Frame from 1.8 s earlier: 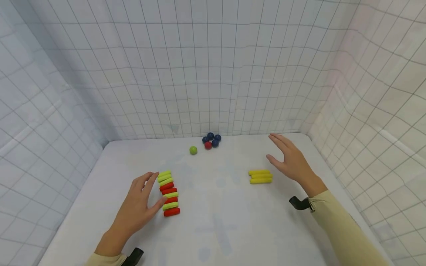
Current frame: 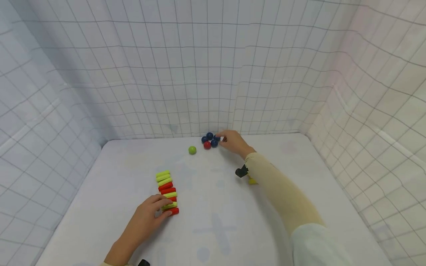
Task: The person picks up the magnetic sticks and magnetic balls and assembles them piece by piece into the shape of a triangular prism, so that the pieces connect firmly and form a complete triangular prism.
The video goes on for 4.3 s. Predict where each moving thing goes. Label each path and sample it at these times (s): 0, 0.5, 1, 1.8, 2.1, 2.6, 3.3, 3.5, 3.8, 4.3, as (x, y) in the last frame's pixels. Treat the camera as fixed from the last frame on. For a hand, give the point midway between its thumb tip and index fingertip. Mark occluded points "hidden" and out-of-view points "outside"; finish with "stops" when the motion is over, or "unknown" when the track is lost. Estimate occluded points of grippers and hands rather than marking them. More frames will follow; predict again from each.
dark blue magnetic ball: (214, 143) (214, 143) (215, 145) (218, 144) (219, 147) (222, 152) (226, 170) (227, 177) (228, 185) (230, 192)
right hand: (211, 140) (207, 142) (207, 146) (210, 145) (212, 147) (215, 153) (220, 171) (220, 179) (221, 187) (222, 193)

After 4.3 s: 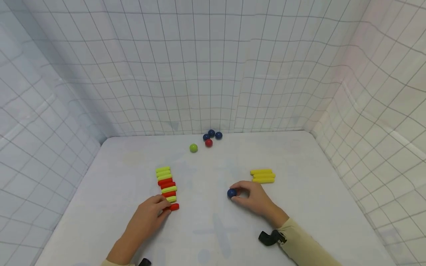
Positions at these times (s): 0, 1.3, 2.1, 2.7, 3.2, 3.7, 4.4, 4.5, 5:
red magnetic stick: (173, 208) (186, 201) (205, 192) (211, 190) (216, 192) stops
left hand: (165, 211) (178, 205) (198, 194) (204, 191) (209, 193) (209, 193) (196, 173) (191, 165) (184, 144)

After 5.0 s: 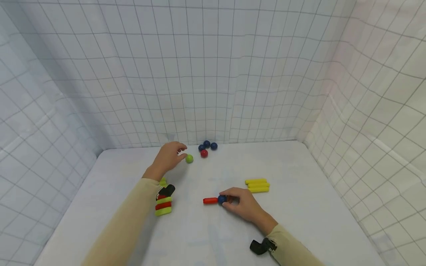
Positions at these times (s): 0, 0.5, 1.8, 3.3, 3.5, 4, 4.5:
green magnetic ball: (189, 159) (189, 159) (182, 162) (195, 185) (196, 190) (198, 196) (200, 196)
left hand: (180, 153) (182, 153) (177, 163) (188, 186) (189, 191) (192, 197) (194, 198)

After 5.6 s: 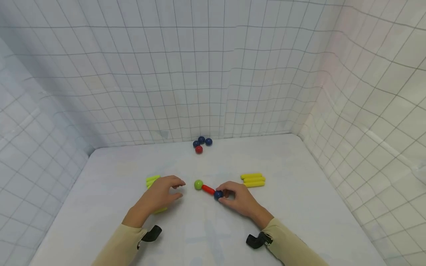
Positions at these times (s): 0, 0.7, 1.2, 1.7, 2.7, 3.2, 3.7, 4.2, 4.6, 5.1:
green magnetic ball: (198, 185) (202, 182) (203, 181) (201, 183) (206, 180) (206, 179) (206, 179) (207, 178) stops
lime green magnetic stick: (160, 211) (160, 211) (162, 211) (163, 213) (192, 200) (200, 196) (206, 197) (209, 195) stops
left hand: (177, 191) (152, 209) (154, 215) (156, 218) (183, 201) (194, 197) (199, 197) (201, 196) (201, 195) (200, 190)

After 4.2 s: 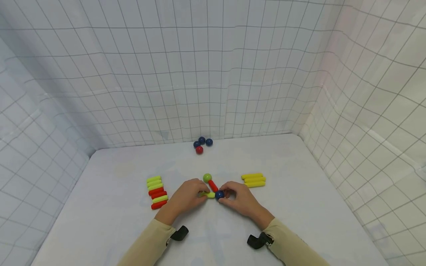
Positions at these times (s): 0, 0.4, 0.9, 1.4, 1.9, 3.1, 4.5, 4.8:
red magnetic ball: (200, 150) (200, 150) (200, 150) (200, 150) (200, 150) (199, 152) (196, 168) (195, 173)
left hand: (202, 196) (202, 195) (201, 190) (190, 164) (189, 150) (194, 153) (190, 169) (189, 175)

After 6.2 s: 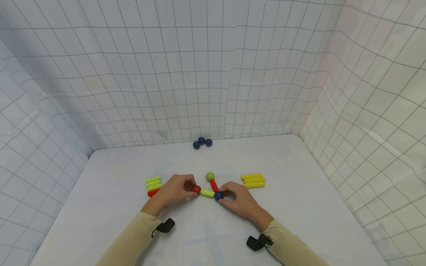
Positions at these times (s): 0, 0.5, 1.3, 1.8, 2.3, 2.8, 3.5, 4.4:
red magnetic stick: (161, 205) (161, 205) (161, 205) (161, 205) (161, 207) (162, 208) (182, 183) (200, 178)
left hand: (190, 191) (186, 186) (154, 189) (152, 204) (155, 209) (155, 211) (175, 185) (194, 179)

